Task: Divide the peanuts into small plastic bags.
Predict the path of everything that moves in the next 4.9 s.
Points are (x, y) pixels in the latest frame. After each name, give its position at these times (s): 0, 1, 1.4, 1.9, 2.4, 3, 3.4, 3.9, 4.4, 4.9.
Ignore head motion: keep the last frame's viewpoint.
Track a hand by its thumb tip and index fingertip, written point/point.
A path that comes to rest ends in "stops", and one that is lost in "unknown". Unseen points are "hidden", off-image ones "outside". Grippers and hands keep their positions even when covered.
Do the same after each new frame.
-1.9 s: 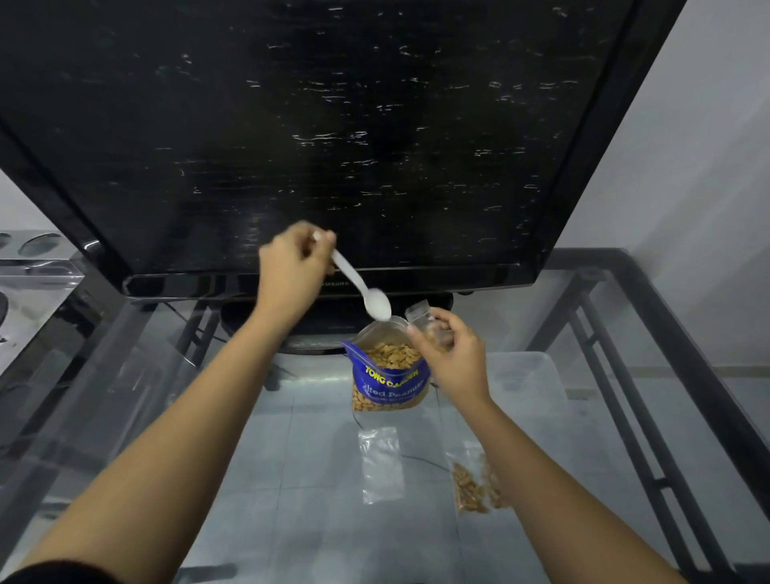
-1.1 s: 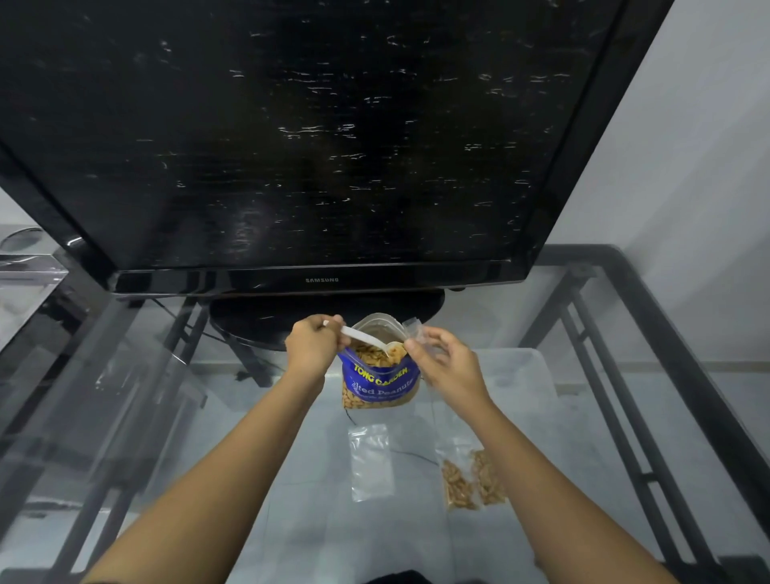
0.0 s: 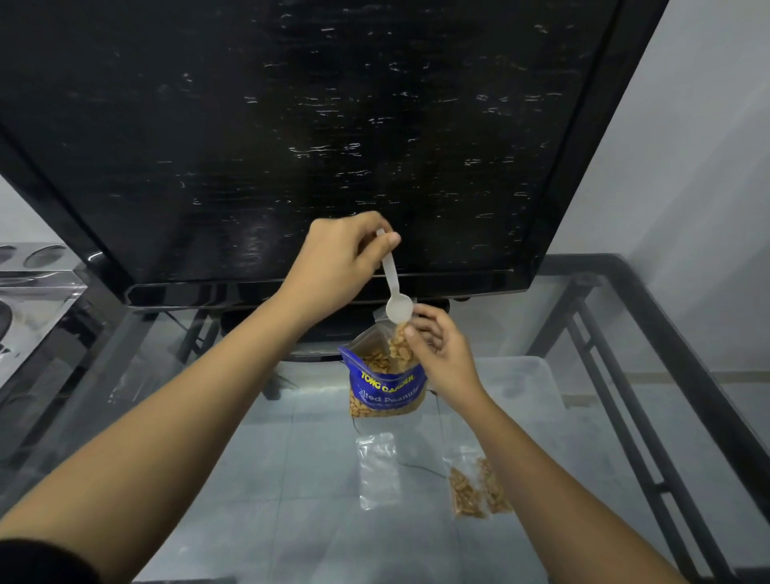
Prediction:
white plastic spoon: (392, 277) (350, 355) (350, 355) (350, 355) (350, 355) (350, 355) (350, 355) (350, 355) hidden hidden
small clear zip bag: (402, 341) (437, 481) stops
small clear zip bag: (379, 470) (379, 470) (384, 478) (384, 428) (423, 393) (387, 409) (398, 422) (406, 420) (390, 411) (387, 386)
small clear zip bag: hidden hidden hidden (374, 433) (346, 468) (340, 482) stops
left hand: (393, 226)/(391, 236) (373, 450)/(367, 430) (372, 442)/(368, 436) (369, 396)/(371, 394) (342, 448)/(340, 452) (347, 378)/(361, 386) (363, 383)/(375, 380) (369, 381)/(384, 373) (362, 375)/(369, 372) (361, 358)/(362, 357)
right hand: (405, 329)/(412, 306) (442, 487)/(438, 456) (442, 483)/(439, 457) (383, 441)/(389, 415) (425, 379)/(420, 368) (391, 393)/(386, 375) (400, 398)/(390, 372) (402, 399)/(395, 373) (402, 397)/(401, 350) (414, 377)/(402, 321)

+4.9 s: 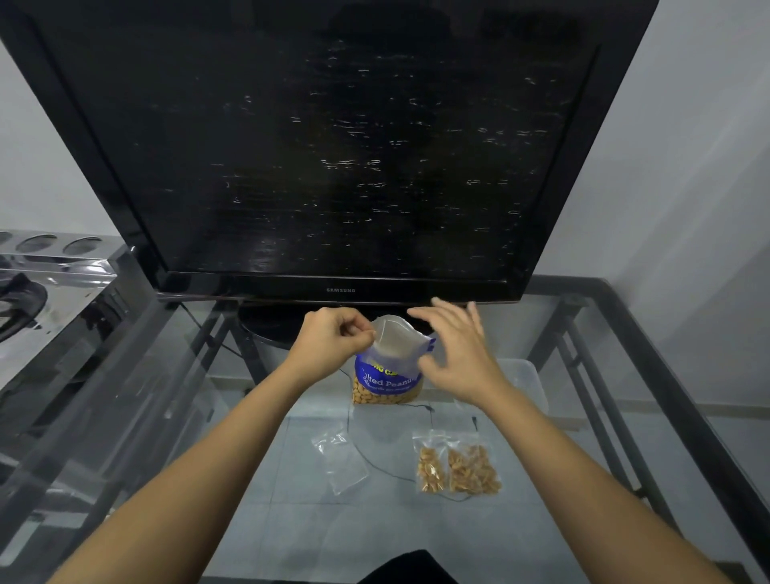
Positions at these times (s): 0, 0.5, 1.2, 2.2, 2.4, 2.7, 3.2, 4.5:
white plastic spoon: hidden hidden hidden (381, 334) (368, 329) (356, 307) (393, 273) (387, 338)
small clear zip bag: (396, 346) (399, 337) (428, 346) (430, 342) (434, 330) (416, 329) (412, 320) (437, 355)
left hand: (372, 333)/(373, 333) (384, 325)/(385, 320) (389, 302)/(387, 309) (358, 309)/(365, 317) (343, 305)/(350, 312) (328, 281)/(334, 286) (394, 235)/(391, 246) (365, 317)/(369, 322)
right hand: (416, 352)/(409, 304) (385, 356)/(397, 317) (410, 354)/(423, 335) (412, 347)/(422, 333) (416, 341)/(428, 321) (397, 340)/(410, 318) (390, 321)/(405, 304) (423, 338)/(427, 337)

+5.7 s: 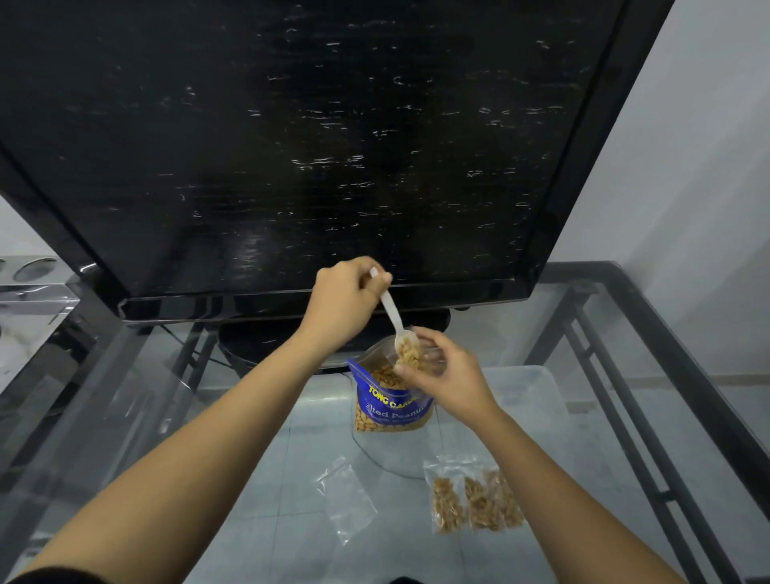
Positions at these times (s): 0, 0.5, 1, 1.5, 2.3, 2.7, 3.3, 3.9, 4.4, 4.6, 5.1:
white plastic spoon: (393, 314) (425, 300) (383, 273) (373, 376) stops
small clear zip bag: (416, 358) (421, 359) (446, 376) (430, 485) (418, 497) stops
small clear zip bag: (345, 500) (345, 500) (345, 500) (345, 500) (333, 489) (396, 385) (421, 327) (410, 329) (410, 340) (413, 352) (418, 357)
left hand: (390, 270)/(391, 279) (435, 254)/(433, 261) (360, 241)/(367, 246) (329, 388)/(311, 379) (343, 469)/(341, 470) (372, 374)/(373, 374) (362, 316)/(378, 301) (376, 320)/(375, 280) (364, 335)/(351, 288) (369, 339)/(359, 290) (389, 346)/(380, 293)
right hand: (398, 365)/(410, 327) (422, 354)/(428, 329) (449, 372)/(452, 349) (428, 467)/(432, 462) (418, 480)/(422, 461) (417, 389)/(430, 363) (449, 322)/(468, 287) (440, 332)/(454, 285) (443, 344)/(457, 294) (431, 350)/(449, 290) (391, 378)/(402, 324)

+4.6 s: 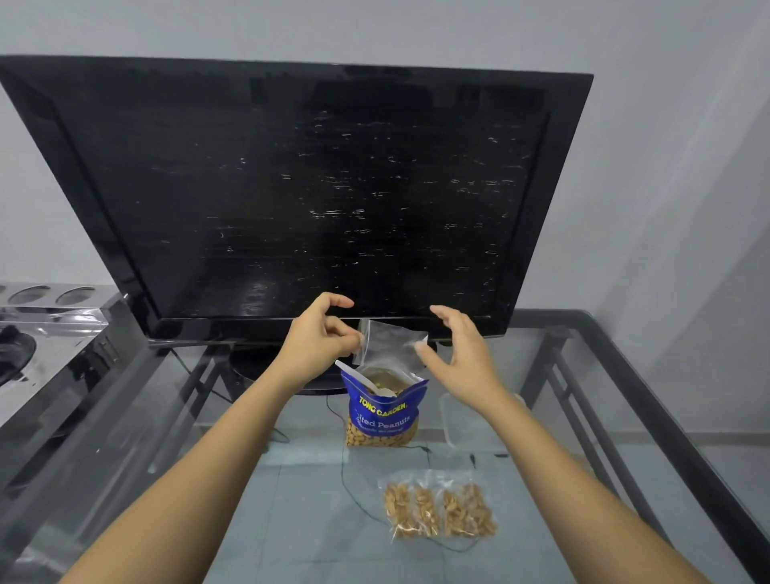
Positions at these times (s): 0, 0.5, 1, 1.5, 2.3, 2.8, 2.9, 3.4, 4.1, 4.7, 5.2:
white plastic spoon: (362, 379) (362, 379) (367, 377) (372, 366) (375, 373) (354, 352) (353, 343) (387, 315) (359, 369) (376, 379) (370, 371)
small clear zip bag: (392, 348) (396, 352) (423, 341) (420, 371) (426, 380) (419, 365) (413, 363) (397, 348) (412, 366) (413, 372) (426, 363)
left hand: (360, 340)/(354, 303) (375, 346)/(370, 307) (353, 357)/(345, 361) (370, 341)/(370, 343) (346, 353)/(353, 362) (322, 332)/(328, 338) (322, 323)/(327, 328) (385, 273)/(384, 283) (351, 343)/(351, 351) (362, 353)/(365, 364) (338, 350)/(344, 357)
right hand: (407, 348)/(423, 306) (375, 369)/(386, 329) (407, 354)/(418, 331) (402, 386)/(414, 369) (408, 388)/(416, 377) (402, 381)/(418, 359) (398, 379)/(412, 356) (378, 356)/(397, 336) (395, 370)/(411, 356) (400, 373)/(411, 360) (411, 363)/(423, 351)

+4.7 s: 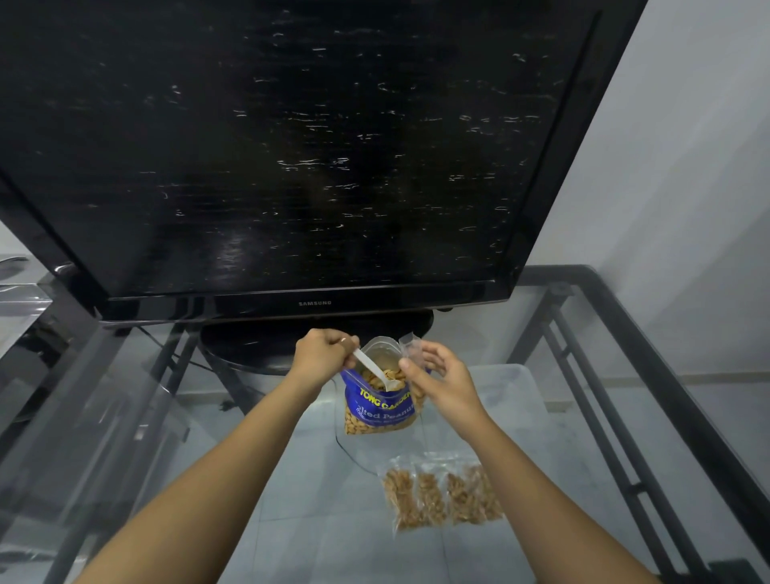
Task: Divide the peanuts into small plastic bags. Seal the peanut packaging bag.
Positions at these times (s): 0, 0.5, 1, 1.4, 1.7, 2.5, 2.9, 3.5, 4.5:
white plastic spoon: (372, 367) (364, 355) (345, 318) (408, 307) (340, 313) (308, 453) (307, 454) (311, 459) (311, 459)
small clear zip bag: (417, 365) (433, 354) (409, 353) (418, 349) (412, 370) (373, 503) stops
left hand: (353, 336)/(357, 348) (325, 331)/(333, 339) (306, 287)/(315, 295) (399, 253)/(399, 259) (266, 252)/(284, 266) (300, 495)/(302, 481) (307, 480)/(301, 466) (357, 373)/(367, 339) (363, 378)/(364, 359)
right hand: (400, 362)/(411, 344) (414, 351)/(426, 333) (388, 369)/(407, 336) (392, 346)/(422, 315) (395, 366)/(410, 357) (380, 502)/(374, 466) (381, 475)/(379, 451) (416, 381)/(414, 347) (423, 372)/(427, 371)

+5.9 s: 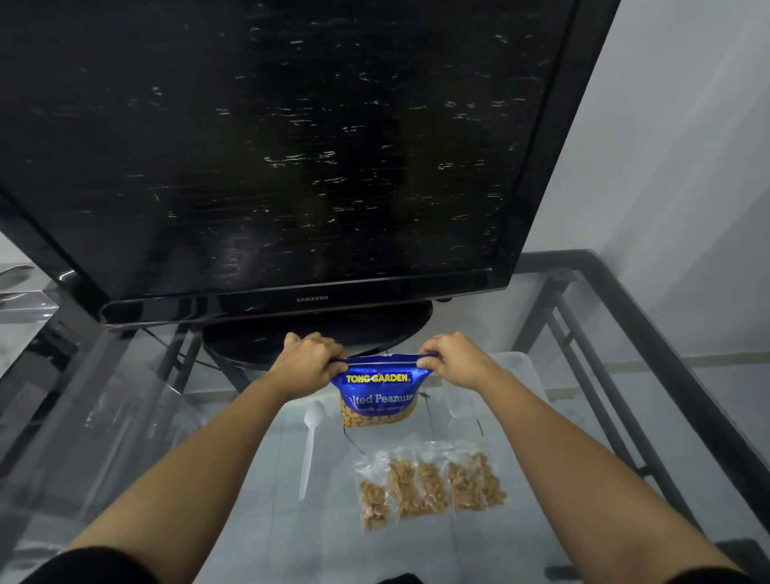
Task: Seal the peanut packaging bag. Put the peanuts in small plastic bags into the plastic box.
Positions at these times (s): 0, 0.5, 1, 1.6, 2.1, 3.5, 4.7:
small clear zip bag: (403, 483) (403, 483) (403, 483) (403, 483) (403, 483) (403, 483) (398, 466)
small clear zip bag: (373, 497) (373, 497) (373, 497) (369, 475) (376, 454) (400, 467) (361, 512)
left hand: (345, 361)/(343, 356) (344, 364)/(336, 336) (358, 461)/(355, 442) (362, 450)/(366, 443) (364, 442)/(360, 448) (393, 467)/(391, 442) (387, 474)/(387, 470)
right hand: (415, 363)/(417, 357) (414, 363)/(414, 340) (384, 456)/(386, 438) (384, 447)/(382, 447) (386, 432)/(384, 432) (405, 464)/(405, 454) (416, 434)/(412, 435)

